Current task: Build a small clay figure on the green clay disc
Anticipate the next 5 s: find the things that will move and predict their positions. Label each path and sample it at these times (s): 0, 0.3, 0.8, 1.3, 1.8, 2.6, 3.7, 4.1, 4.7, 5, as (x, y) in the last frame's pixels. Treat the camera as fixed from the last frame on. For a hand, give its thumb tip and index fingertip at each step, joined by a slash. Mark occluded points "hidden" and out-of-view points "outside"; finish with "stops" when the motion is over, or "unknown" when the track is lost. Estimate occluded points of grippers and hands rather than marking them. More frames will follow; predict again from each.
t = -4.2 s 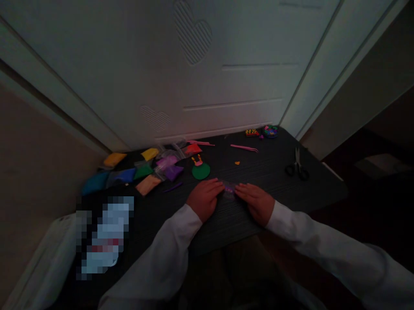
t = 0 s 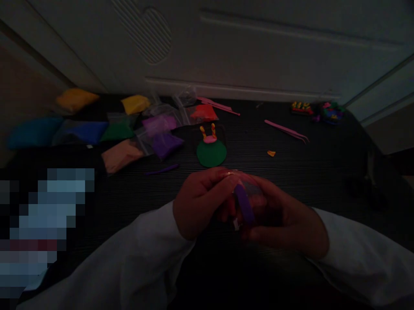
small clear plastic bag: (248, 196) (248, 196) (247, 197) (247, 198) (246, 201) (247, 211) (249, 219) (248, 223) (250, 232) (251, 226)
small purple clay piece: (244, 203) (244, 201) (244, 203) (244, 203) (244, 204) (245, 205) (248, 205) (249, 206) (254, 210) (255, 200)
left hand: (237, 180)/(243, 189) (237, 180)/(244, 189) (237, 180)/(242, 191) (237, 182)/(243, 190) (237, 183)/(244, 193) (240, 186)/(245, 196) (245, 191)/(252, 204) (239, 189)/(250, 213) (250, 204)/(257, 233) (252, 197)/(255, 229)
right hand: (253, 244)/(238, 178) (252, 232)/(238, 178) (255, 240)/(239, 179) (253, 239)/(238, 180) (254, 240)/(238, 182) (253, 231)/(236, 185) (252, 223)/(237, 186) (253, 219)/(236, 189) (256, 204)/(235, 192) (255, 190)/(234, 189)

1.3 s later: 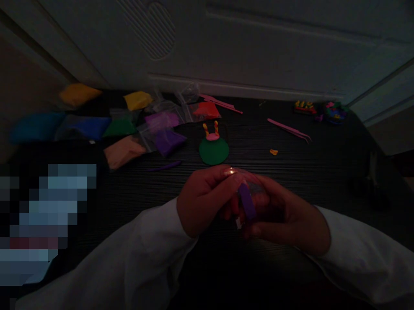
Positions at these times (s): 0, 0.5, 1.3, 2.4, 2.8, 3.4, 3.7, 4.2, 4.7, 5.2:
small clear plastic bag: (250, 195) (249, 198) (250, 208) (252, 216) (251, 221) (253, 229) (254, 224) (252, 204) (245, 197) (265, 217)
small purple clay piece: (246, 201) (247, 202) (248, 202) (251, 202) (253, 203) (259, 206) (259, 197) (269, 185) (278, 176) (278, 176)
left hand: (240, 180)/(246, 188) (240, 180)/(247, 190) (243, 184)/(248, 194) (248, 188)/(255, 202) (243, 186)/(253, 210) (254, 201)/(260, 230) (255, 194)/(258, 227) (236, 163)/(242, 181) (229, 161)/(233, 168) (251, 190)/(253, 175)
right hand: (256, 236)/(240, 177) (257, 237)/(240, 179) (255, 228)/(239, 182) (255, 220)/(239, 184) (256, 217)/(239, 187) (259, 201)/(238, 189) (258, 187)/(236, 186) (260, 193)/(251, 165) (280, 158)/(264, 154) (279, 165)/(266, 148)

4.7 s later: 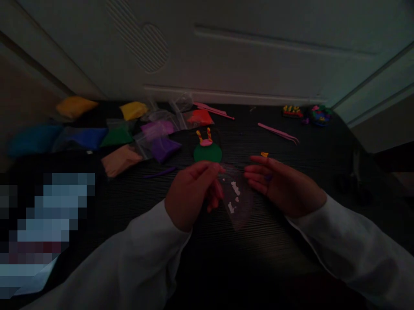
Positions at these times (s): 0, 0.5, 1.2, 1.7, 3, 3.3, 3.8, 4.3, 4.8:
small clear plastic bag: (236, 198) (256, 216) (256, 216) (256, 216) (256, 216) (252, 198) (256, 184) (258, 177) (246, 195)
small purple clay piece: (267, 177) (267, 177) (256, 186) (256, 182) (228, 202) (227, 204) (229, 199) (231, 195) (233, 193)
left hand: (220, 166)/(226, 172) (242, 191)/(244, 177) (253, 192)/(256, 183) (251, 191)/(254, 178) (219, 208)/(231, 190) (222, 206)/(232, 199) (225, 201)/(233, 197) (230, 201)/(233, 191) (231, 200)/(232, 194)
right hand: (268, 161)/(254, 157) (266, 167)/(255, 151) (267, 159)/(244, 160) (275, 155)/(250, 154) (268, 162)/(258, 153) (254, 188)/(249, 170) (252, 198)/(252, 173) (260, 187)/(256, 165) (260, 206)/(260, 190)

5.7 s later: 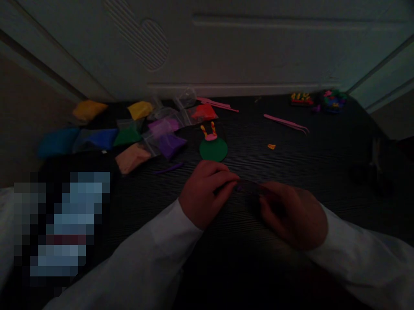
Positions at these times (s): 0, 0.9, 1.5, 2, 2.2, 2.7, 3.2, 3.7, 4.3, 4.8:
small clear plastic bag: (250, 191) (248, 192) (247, 193) (248, 191) (249, 189) (253, 187) (260, 172) (259, 172) (254, 167) (254, 167)
small purple clay piece: (238, 187) (239, 188) (239, 186) (239, 186) (240, 184) (241, 183) (231, 196) (231, 195) (232, 192) (239, 188)
left hand: (234, 185)/(240, 179) (235, 184)/(240, 180) (234, 184)/(239, 181) (227, 181)/(234, 174) (227, 181)/(233, 175) (238, 192)/(238, 180) (227, 181)/(230, 176) (226, 198)/(229, 190) (229, 196)/(233, 192) (237, 197)/(240, 184)
right hand: (264, 204)/(262, 188) (263, 204)/(259, 188) (258, 206)/(250, 186) (263, 205)/(254, 186) (264, 202)/(257, 182) (266, 200)/(260, 179) (271, 184)/(269, 160) (267, 186)/(261, 169) (242, 197)/(235, 191) (250, 193)/(244, 186)

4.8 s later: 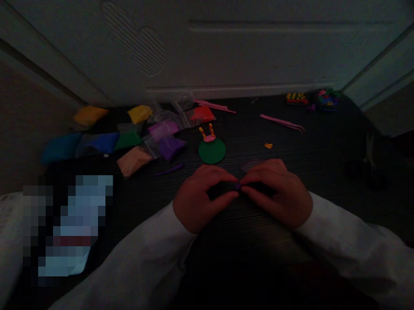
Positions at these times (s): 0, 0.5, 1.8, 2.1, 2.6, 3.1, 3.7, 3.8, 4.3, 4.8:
small purple clay piece: (237, 186) (239, 187) (241, 186) (242, 187) (216, 166) (198, 153) (197, 154) (197, 153) (200, 157) (199, 156)
left hand: (236, 195)/(238, 183) (238, 195)/(239, 184) (238, 194)/(240, 186) (237, 195)/(240, 185) (214, 173)/(215, 164) (199, 155)/(197, 150) (197, 156)/(197, 151) stops
right hand: (248, 191)/(242, 184) (249, 192)/(243, 185) (252, 194)/(245, 187) (251, 194)/(244, 187) (252, 190)/(245, 183) (252, 193)/(245, 187) (229, 160)/(225, 157) (217, 153)/(213, 149) (207, 157)/(206, 153) (207, 158)/(208, 154)

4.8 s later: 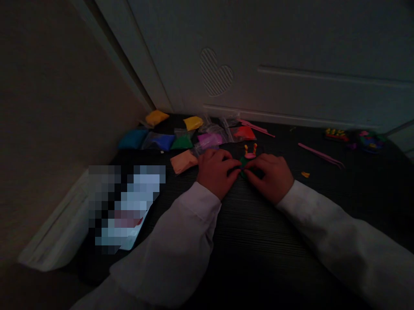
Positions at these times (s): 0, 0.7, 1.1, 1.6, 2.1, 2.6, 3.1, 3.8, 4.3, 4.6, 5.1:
left hand: (239, 170)/(241, 164) (241, 167)/(240, 164) (239, 168)/(239, 165) (239, 168)/(239, 165) (239, 169)/(240, 165) (240, 170)/(240, 163) (240, 170)/(241, 167) (240, 169)/(240, 166) (216, 164)/(216, 162) (221, 177)/(222, 176) (251, 190)/(254, 185)
right hand: (247, 172)/(247, 168) (247, 170)/(246, 167) (247, 169)/(246, 167) (247, 170)/(245, 167) (246, 172)/(245, 169) (249, 172)/(248, 169) (249, 173)/(248, 169) (248, 171)/(246, 170) (252, 170)/(249, 167) (264, 160)/(258, 157) (295, 215)/(302, 186)

